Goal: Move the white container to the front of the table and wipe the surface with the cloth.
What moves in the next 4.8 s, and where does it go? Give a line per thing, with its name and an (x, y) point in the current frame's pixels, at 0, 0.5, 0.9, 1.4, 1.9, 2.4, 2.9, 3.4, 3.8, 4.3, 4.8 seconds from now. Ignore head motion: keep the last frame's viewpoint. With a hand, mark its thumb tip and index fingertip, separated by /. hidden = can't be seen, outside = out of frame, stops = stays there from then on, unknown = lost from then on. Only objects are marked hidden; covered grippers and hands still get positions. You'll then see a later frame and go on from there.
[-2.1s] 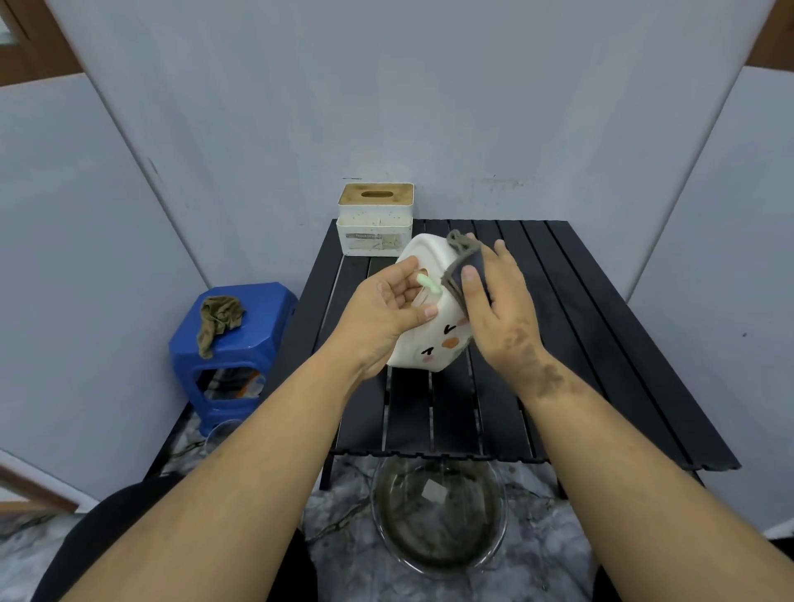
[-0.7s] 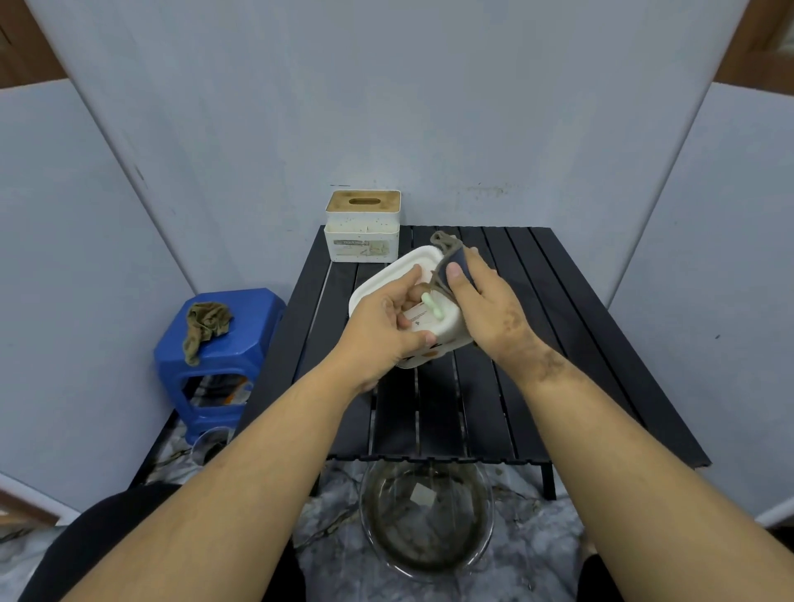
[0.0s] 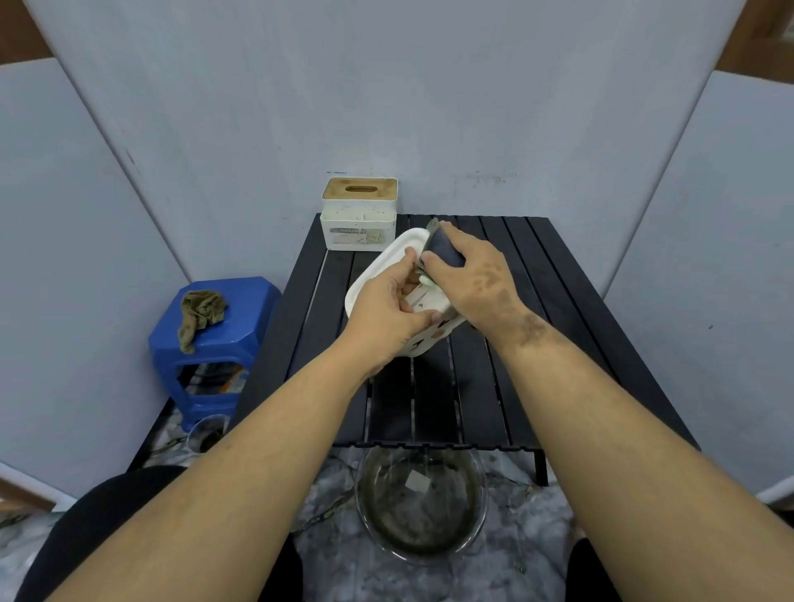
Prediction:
white tissue box with green base: (404, 293) (393, 290) (390, 290) (401, 295) (400, 297) (415, 292) (410, 291) (412, 285) (413, 284) (418, 303) (413, 299)
folded blue-grey cloth: (443, 248) (453, 276) (444, 284) (446, 285) (434, 276) (441, 282) (434, 253) (431, 245) (440, 288) (436, 275) (453, 296)
left hand: (437, 322)/(410, 254) (437, 322)/(418, 257) (427, 319)/(391, 253) (418, 315)/(401, 247) (402, 304)/(399, 278) (406, 291)/(406, 266) (400, 289)/(403, 266) (406, 316)/(394, 262) (409, 320)/(392, 264) (418, 307)/(404, 286) (420, 323)/(397, 278)
right hand: (423, 252)/(434, 226) (430, 277)/(441, 239) (434, 293)/(445, 242) (439, 301)/(462, 250) (423, 299)/(446, 247) (425, 308)/(433, 258) (424, 272)/(426, 225) (430, 252)/(429, 212) (439, 305)/(448, 260) (443, 277)/(437, 249) (457, 307)/(456, 267)

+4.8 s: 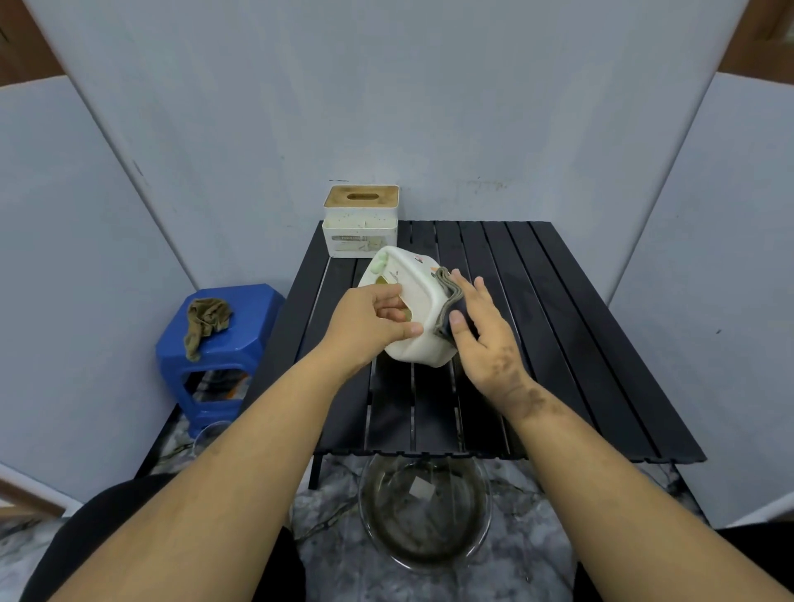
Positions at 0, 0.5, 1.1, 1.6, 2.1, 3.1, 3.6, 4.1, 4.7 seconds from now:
white tissue box with green base: (412, 307) (411, 305) (414, 311) (417, 327) (416, 325) (423, 327) (445, 304) (429, 325) (428, 322)
folded blue-grey cloth: (452, 304) (455, 305) (470, 315) (450, 323) (444, 320) (504, 358) (502, 308) (472, 331) (451, 325)
left hand: (419, 331)/(396, 286) (422, 345)/(408, 296) (413, 345)/(419, 298) (410, 352)/(404, 338) (413, 353)/(403, 343) (445, 354)/(428, 320) (403, 317)/(414, 305) (396, 345)/(402, 272) (426, 334)/(409, 295)
right hand: (455, 315)/(454, 274) (459, 317)/(466, 278) (468, 308)/(455, 287) (451, 327)/(440, 300) (435, 327)/(423, 307) (509, 328)/(494, 323) (505, 313)/(499, 284) (466, 347)/(466, 309) (443, 357)/(438, 317)

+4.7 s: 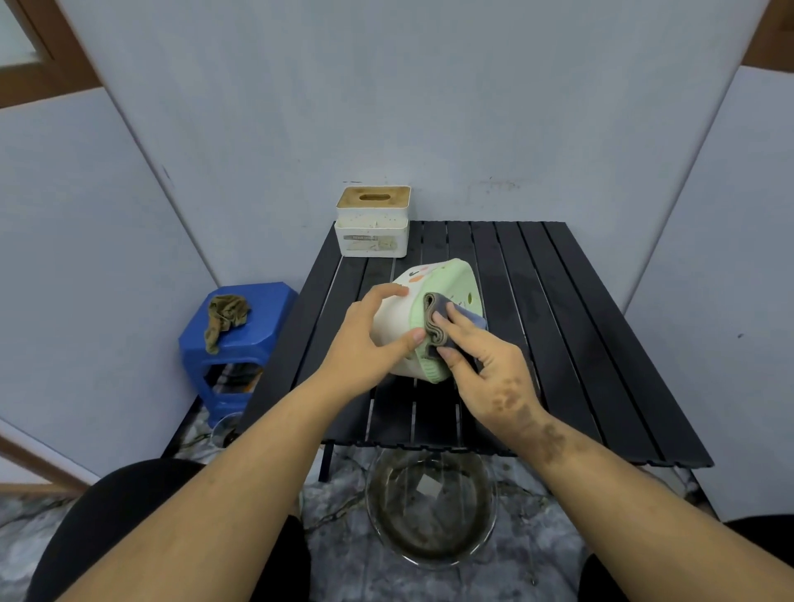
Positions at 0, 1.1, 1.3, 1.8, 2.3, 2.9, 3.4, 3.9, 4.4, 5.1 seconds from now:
white tissue box with green base: (427, 318) (416, 313) (409, 308) (414, 298) (402, 295) (395, 310) (401, 315) (401, 318) (407, 319) (402, 312)
folded blue-grey cloth: (450, 321) (455, 270) (430, 276) (428, 309) (427, 327) (411, 280) (442, 271) (434, 279) (446, 280) (457, 306)
left hand: (423, 329)/(410, 291) (403, 321)/(397, 288) (399, 318)/(391, 287) (395, 315)/(387, 284) (390, 297)/(376, 277) (371, 303)/(365, 289) (389, 325)/(379, 291) (391, 328)/(380, 292) (395, 338)/(386, 296) (386, 318)/(379, 286)
right hand: (442, 353)/(437, 313) (449, 264)/(438, 242) (418, 302)/(404, 268) (410, 341)/(402, 305) (404, 355)/(398, 320) (396, 298)/(384, 268) (443, 273)/(432, 252) (425, 286)/(412, 261) (453, 285)/(437, 254) (453, 328)/(457, 295)

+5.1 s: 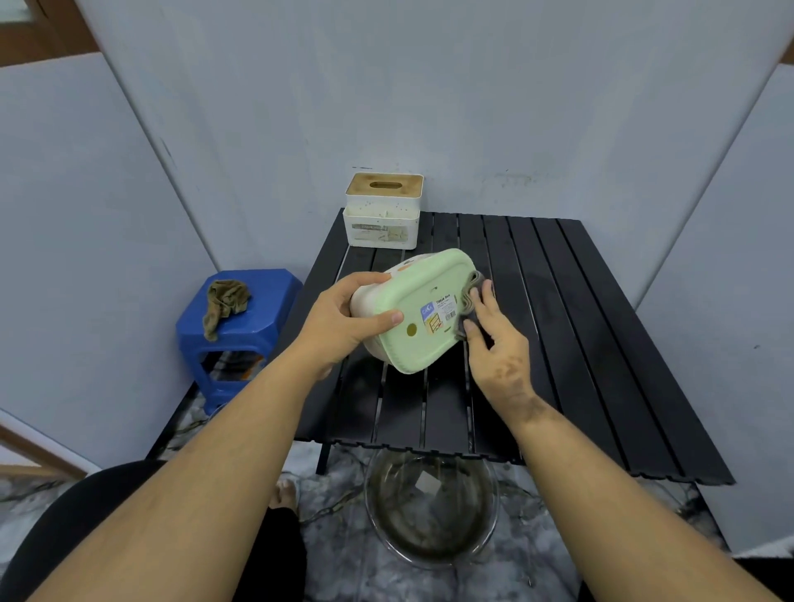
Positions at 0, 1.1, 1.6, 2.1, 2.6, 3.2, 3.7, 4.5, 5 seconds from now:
white tissue box with green base: (417, 309) (412, 293) (411, 292) (410, 298) (408, 304) (417, 307) (411, 315) (427, 324) (426, 322)
folded blue-grey cloth: (473, 305) (431, 314) (435, 317) (443, 315) (449, 308) (471, 306) (458, 283) (443, 260) (457, 265)
left hand: (400, 315)/(393, 281) (393, 296)/(377, 281) (390, 294)/(375, 283) (386, 295)/(374, 286) (378, 298)/(369, 296) (392, 316)/(380, 268) (391, 307)/(371, 278) (408, 329)/(398, 265) (407, 328)/(390, 263)
right hand: (468, 328)/(473, 293) (391, 328)/(399, 299) (393, 337)/(405, 304) (422, 345)/(429, 306) (432, 341)/(434, 302) (460, 318)/(455, 292) (447, 312)/(448, 274) (426, 289)/(400, 255) (453, 285)/(453, 242)

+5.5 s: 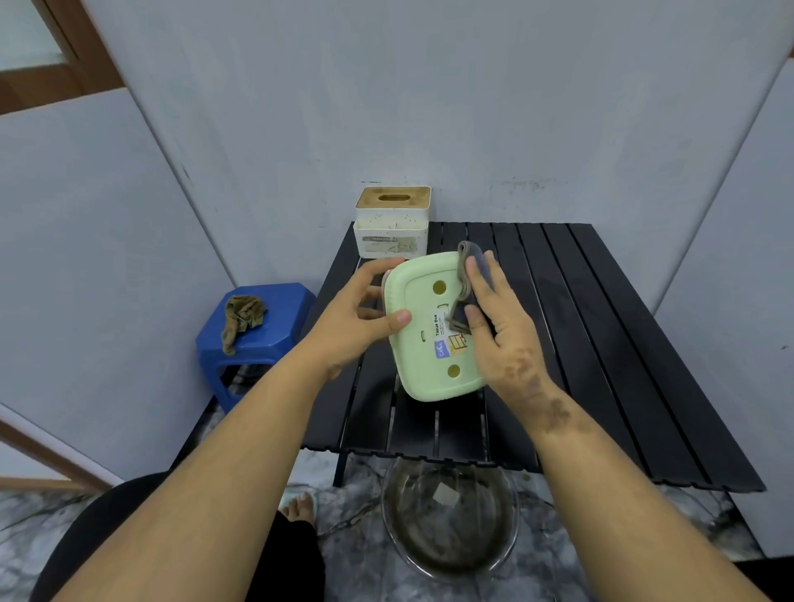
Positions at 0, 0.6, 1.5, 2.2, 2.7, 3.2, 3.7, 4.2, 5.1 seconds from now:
white tissue box with green base: (438, 326) (436, 317) (438, 316) (450, 312) (448, 320) (450, 320) (449, 324) (463, 330) (447, 331)
folded blue-grey cloth: (471, 283) (480, 305) (470, 281) (502, 317) (494, 298) (495, 304) (499, 313) (481, 309) (505, 310)
left hand: (413, 311)/(404, 264) (413, 305)/(401, 261) (427, 345)/(412, 269) (427, 334)/(411, 269) (425, 356)/(427, 277) (429, 360)/(431, 273) (421, 364)/(418, 286) (437, 350)/(432, 296) (417, 355)/(410, 307)
right hand: (471, 308)/(470, 257) (451, 336)/(440, 293) (468, 307)/(474, 259) (498, 333)/(509, 285) (468, 322)/(457, 279) (468, 327)/(453, 292) (503, 330)/(504, 294) (451, 330)/(431, 306) (488, 335)/(490, 299)

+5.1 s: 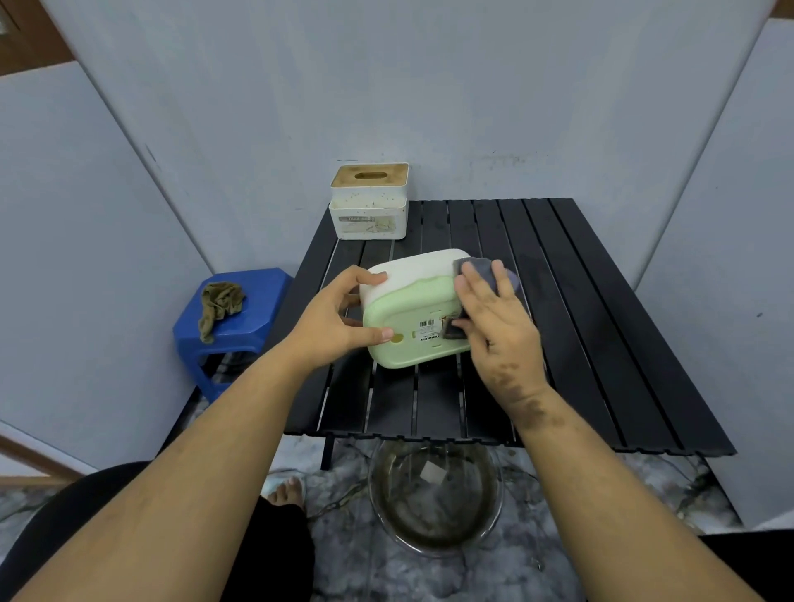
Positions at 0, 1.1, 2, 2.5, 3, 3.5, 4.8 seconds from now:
white tissue box with green base: (422, 309) (420, 298) (426, 292) (429, 279) (450, 305) stops
folded blue-grey cloth: (480, 285) (461, 258) (493, 277) (483, 268) (518, 324) (490, 306) (513, 314)
left hand: (392, 335)/(383, 286) (413, 339)/(399, 250) (416, 344)/(391, 249) (426, 337)/(401, 232) (427, 328)/(422, 292) (432, 344)/(405, 293) (429, 337)/(397, 289)
right hand: (464, 312)/(465, 275) (450, 286)/(451, 238) (486, 292)/(497, 252) (471, 281)/(469, 234) (514, 315)/(519, 282) (432, 323)/(424, 293) (493, 338)/(523, 287)

